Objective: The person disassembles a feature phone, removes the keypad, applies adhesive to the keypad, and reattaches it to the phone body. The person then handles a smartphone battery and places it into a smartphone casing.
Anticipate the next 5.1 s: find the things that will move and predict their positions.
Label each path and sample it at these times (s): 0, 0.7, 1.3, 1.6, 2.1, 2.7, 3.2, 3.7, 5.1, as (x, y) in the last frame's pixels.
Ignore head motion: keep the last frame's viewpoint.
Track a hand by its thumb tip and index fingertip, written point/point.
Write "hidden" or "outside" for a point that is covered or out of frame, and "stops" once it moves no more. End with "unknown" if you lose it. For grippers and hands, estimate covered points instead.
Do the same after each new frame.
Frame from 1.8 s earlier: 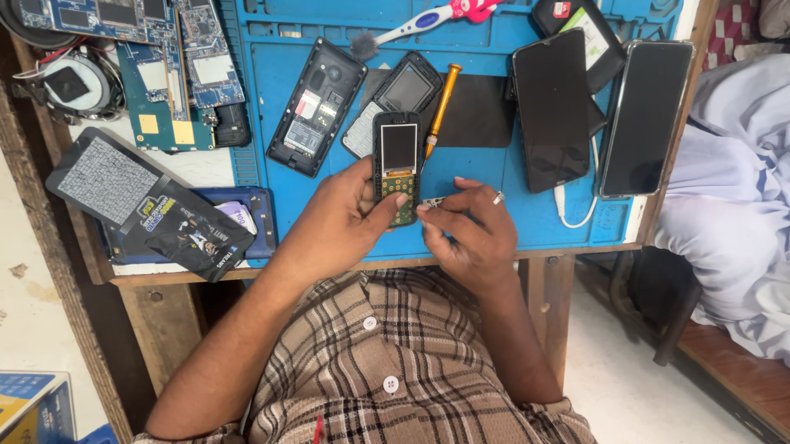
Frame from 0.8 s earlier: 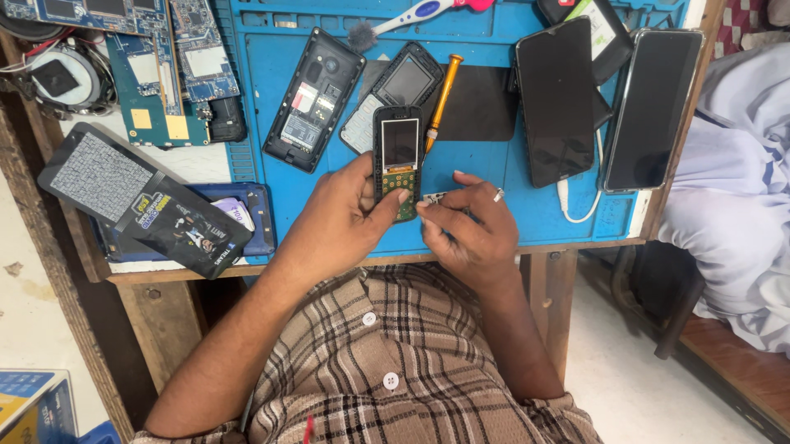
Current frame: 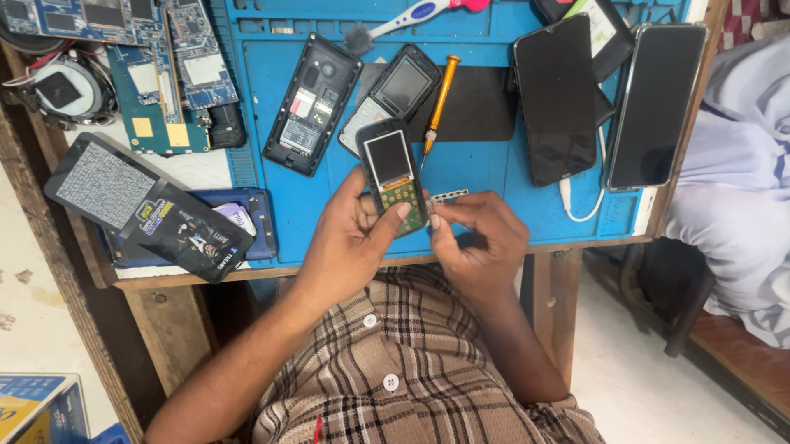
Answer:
left hand: (407, 205)/(404, 175) (404, 210)/(392, 175) (404, 209)/(390, 175) (404, 209)/(391, 171) (404, 208)/(390, 173) (403, 206)/(389, 171) (403, 205)/(388, 170) (403, 205)/(386, 168) (387, 202)/(398, 167)

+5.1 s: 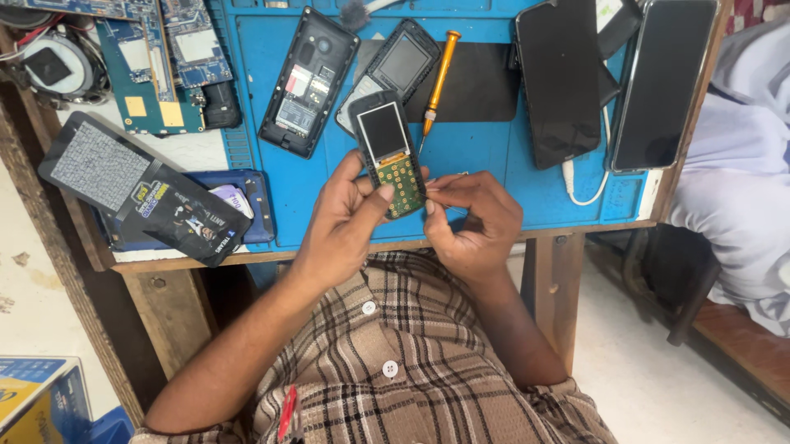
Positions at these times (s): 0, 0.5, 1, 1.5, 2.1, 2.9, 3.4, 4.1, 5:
left hand: (388, 186)/(399, 150) (394, 197)/(400, 153) (392, 202)/(397, 152) (396, 192)/(401, 157) stops
right hand: (430, 200)/(434, 192) (428, 200)/(431, 193) (432, 203)/(434, 199) (423, 210)/(423, 202) (418, 217)/(419, 211) stops

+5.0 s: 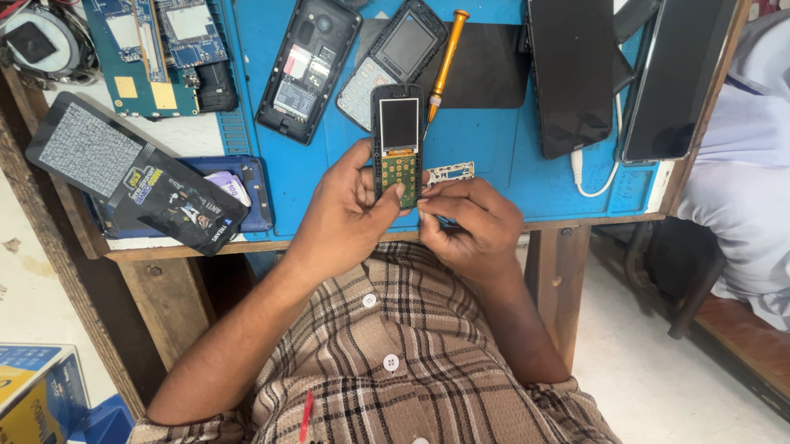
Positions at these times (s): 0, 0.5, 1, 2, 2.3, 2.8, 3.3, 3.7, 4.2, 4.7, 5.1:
right hand: (420, 208)/(425, 202) (419, 210)/(424, 204) (422, 203)/(422, 198) (423, 206)/(425, 201) (423, 205)/(426, 200) (421, 207)/(424, 202) (420, 208)/(426, 204) (445, 198)/(450, 190) (449, 197)/(449, 186) (402, 210)/(404, 204) (401, 209)/(405, 204)

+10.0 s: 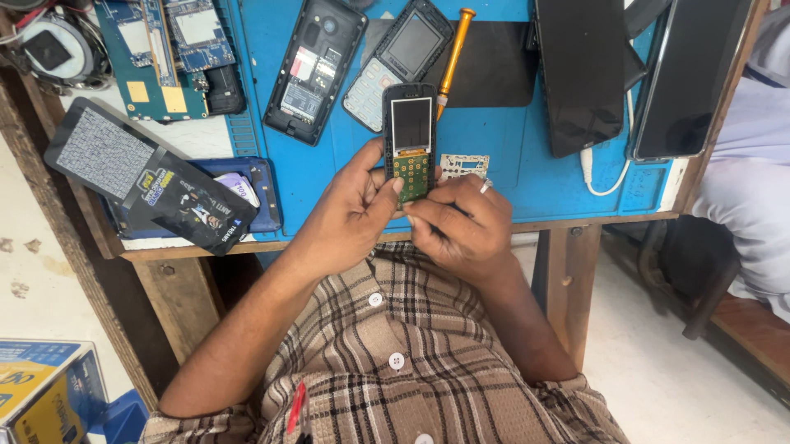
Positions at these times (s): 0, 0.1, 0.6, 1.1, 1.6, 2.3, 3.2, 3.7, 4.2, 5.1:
opened feature phone body with green circuit board: (410, 144) (409, 146) (419, 143) (386, 133) (406, 127) (417, 135) (405, 136) (409, 147) (400, 151) (350, 146)
left hand: (401, 182)/(417, 138) (402, 182)/(418, 141) (405, 183)/(418, 141) (374, 177)/(394, 125) (389, 191)/(409, 142) (388, 205)/(400, 141) (383, 203)/(384, 139) (382, 210)/(385, 156) (380, 219)/(383, 170) (356, 208)/(339, 146)
right hand: (407, 210)/(412, 206) (408, 214)/(411, 207) (454, 212)/(457, 202) (481, 159)/(492, 140) (427, 178)/(454, 109) (421, 192)/(428, 137) (405, 202)/(420, 136) (397, 208)/(396, 171) (395, 214)/(394, 166) (468, 202)/(488, 139)

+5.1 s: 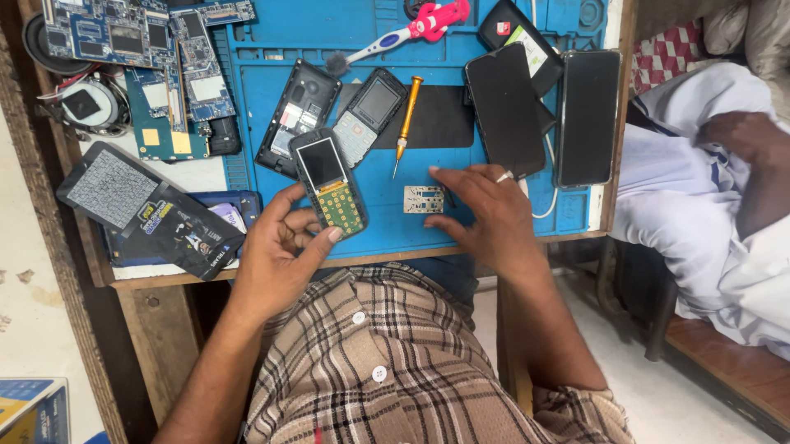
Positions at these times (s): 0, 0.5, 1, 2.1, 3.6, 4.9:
opened feature phone body with green circuit board: (328, 184) (341, 193) (348, 213) (327, 224) stops
small white keypad membrane sheet: (423, 199) (428, 210) (432, 219) (402, 221) (402, 221) (445, 208)
left hand: (335, 232)/(319, 184) (343, 241)/(323, 189) (343, 260)/(324, 209) (222, 384)/(165, 320) outside (418, 273)/(428, 223)
right hand: (427, 222)/(435, 170) (426, 223)/(419, 183) (432, 236)/(413, 204) unknown

